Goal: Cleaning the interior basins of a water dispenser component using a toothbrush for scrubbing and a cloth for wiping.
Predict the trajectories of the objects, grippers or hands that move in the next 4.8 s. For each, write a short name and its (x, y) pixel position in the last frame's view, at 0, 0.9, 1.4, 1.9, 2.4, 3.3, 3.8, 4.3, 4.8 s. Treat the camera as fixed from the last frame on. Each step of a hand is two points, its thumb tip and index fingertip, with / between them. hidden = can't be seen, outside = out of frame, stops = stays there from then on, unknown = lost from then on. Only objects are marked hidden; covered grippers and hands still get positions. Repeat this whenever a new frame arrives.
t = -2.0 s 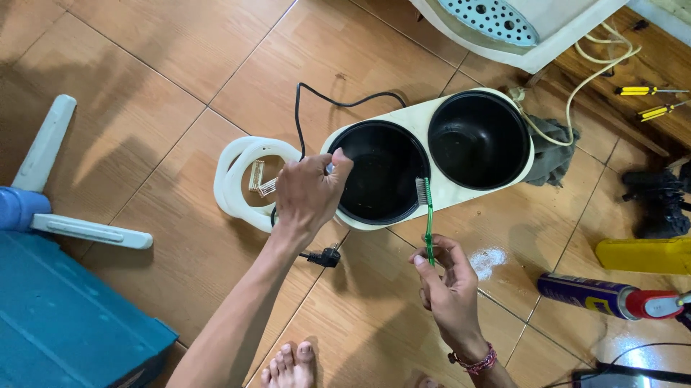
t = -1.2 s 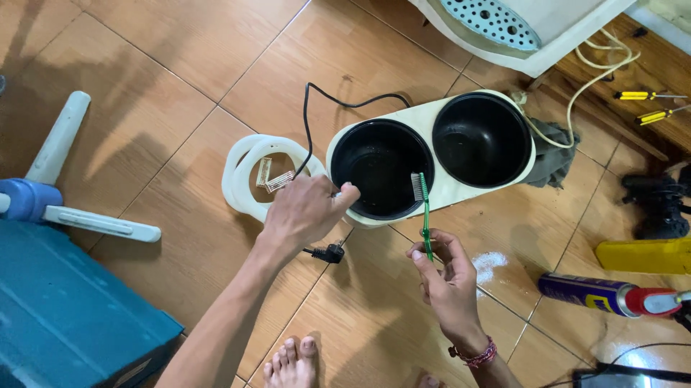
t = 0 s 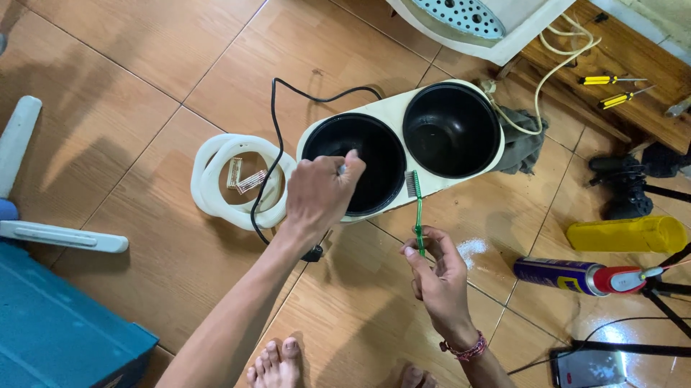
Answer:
green toothbrush: (418, 213) (415, 211) (378, 191) (365, 194) (395, 210) (388, 204) (418, 153) (423, 155) (434, 164)
small clear spray bottle: (341, 169) (312, 173) (320, 195) (329, 195) (355, 207) (314, 174) stops
white appliance with two black basins: (402, 149) (402, 149) (402, 149) (402, 149) (402, 149) (402, 149) (426, 167) stops
left hand: (354, 156)/(345, 189) (321, 158)/(312, 197) (329, 182)/(320, 216) (343, 186)/(335, 197) (372, 202)/(353, 216) (325, 189)/(317, 159) (362, 169)/(360, 136) (353, 161)/(350, 141) (352, 161)/(351, 146)
right hand: (410, 253)/(416, 230) (407, 249)/(413, 226) (373, 220)/(381, 191) (372, 212)/(382, 205) (395, 227)/(408, 221) (399, 226)/(394, 203) (435, 173)/(421, 162) (441, 178)/(427, 164) (457, 186)/(440, 173)

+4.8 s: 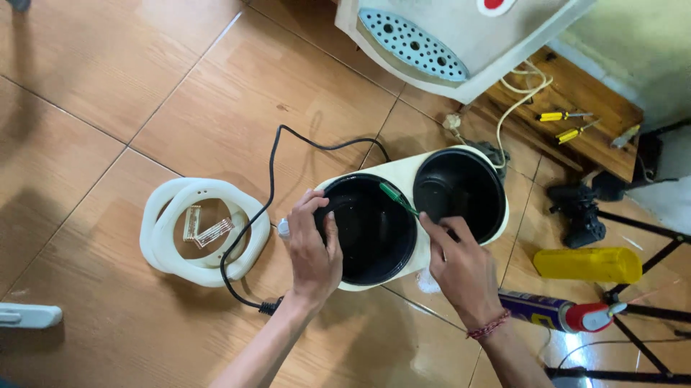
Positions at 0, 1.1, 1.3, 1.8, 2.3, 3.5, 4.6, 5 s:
green toothbrush: (412, 211) (424, 256) (428, 228) (409, 253) (383, 281) (370, 246) (375, 259) (391, 255)
left hand: (330, 213)/(329, 198) (327, 218)/(327, 208) (327, 220)/(328, 209) (326, 220)/(326, 209) (372, 291)/(334, 226) (354, 299)/(331, 222) (359, 294)/(334, 217) (358, 293)/(334, 216)
right hand: (436, 233)/(419, 220) (450, 272)/(433, 262) (462, 248)/(444, 232) (425, 274)/(428, 279) (425, 316)/(405, 298) (388, 260)/(369, 247) (392, 269)/(383, 268) (410, 270)/(406, 264)

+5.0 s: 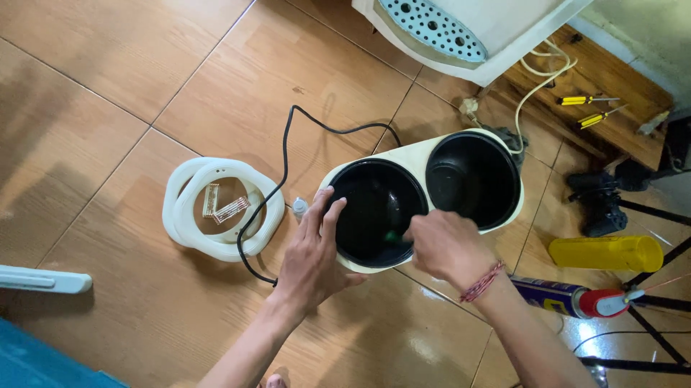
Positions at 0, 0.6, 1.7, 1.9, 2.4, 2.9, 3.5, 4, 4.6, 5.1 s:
green toothbrush: (401, 236) (402, 236) (393, 231) (384, 252) (380, 232) (385, 216) (370, 247) (357, 221) (354, 233) (381, 226)
right hand: (419, 252)/(416, 246) (426, 245)/(422, 243) (415, 242)/(413, 243) (403, 251)/(393, 252) (398, 242)/(381, 236) (402, 231)/(385, 217) (387, 252)/(375, 255) (365, 235)/(358, 239) (371, 247)/(361, 250) (395, 241)/(385, 230)

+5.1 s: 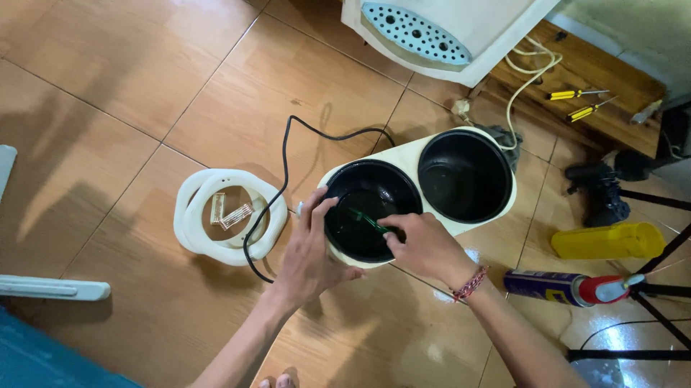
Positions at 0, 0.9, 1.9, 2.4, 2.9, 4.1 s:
green toothbrush: (375, 223) (396, 220) (394, 212) (384, 253) (418, 231) (442, 235)
white appliance with two black basins: (417, 194) (422, 194) (423, 159) (443, 188) (450, 180) (443, 173)
left hand: (366, 272)/(335, 195) (349, 238)/(314, 200) (355, 210)/(326, 147) (357, 226)/(334, 175) (370, 228)/(340, 174) (353, 210)/(330, 161)
right hand: (388, 237)/(380, 227) (408, 236)/(395, 220) (403, 228)/(393, 216) (399, 264)/(382, 246) (429, 255)/(418, 233) (462, 272)/(456, 245)

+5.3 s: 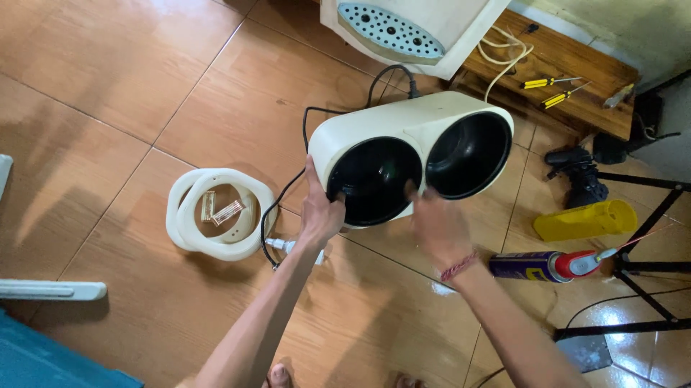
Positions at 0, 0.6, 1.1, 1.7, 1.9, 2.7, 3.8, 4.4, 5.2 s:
green toothbrush: (407, 194) (391, 217) (414, 176) (398, 162) (389, 172) (393, 174) (377, 144) (365, 168) (349, 161)
right hand: (421, 213)/(411, 189) (415, 243)/(404, 232) (437, 201)/(424, 186) (413, 196)/(402, 164) (401, 189)/(393, 183) (403, 191)/(397, 182) (405, 167)/(382, 144) (381, 185)/(368, 173) (369, 177)/(358, 158)

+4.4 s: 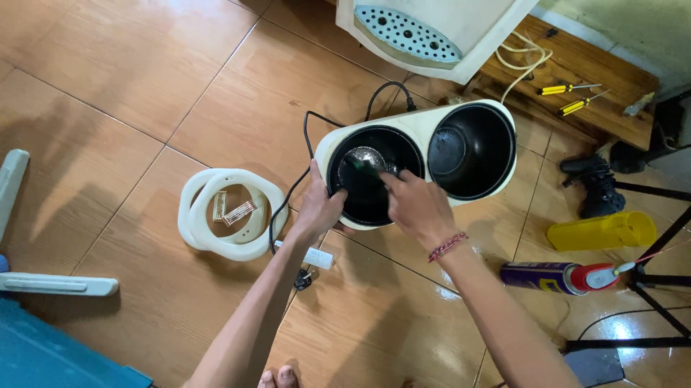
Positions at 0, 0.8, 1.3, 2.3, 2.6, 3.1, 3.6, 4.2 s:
green toothbrush: (378, 172) (363, 165) (367, 177) (375, 198) (389, 170) (402, 191) (433, 202) (478, 239)
white appliance with two black basins: (418, 163) (415, 164) (412, 154) (413, 153) (408, 148) stops
left hand: (349, 190)/(313, 158) (346, 198)/(308, 160) (339, 199)/(305, 162) (354, 209)/(308, 160) (347, 195)/(308, 165) (345, 189)/(308, 166) (365, 211)/(367, 200) (427, 263)/(437, 256)
right hand: (394, 189)/(381, 177) (383, 181)/(372, 162) (353, 224)/(343, 202) (401, 221)/(378, 200) (410, 199)/(397, 179) (439, 224)/(420, 207) (444, 235)/(436, 222) (476, 250)/(474, 245)

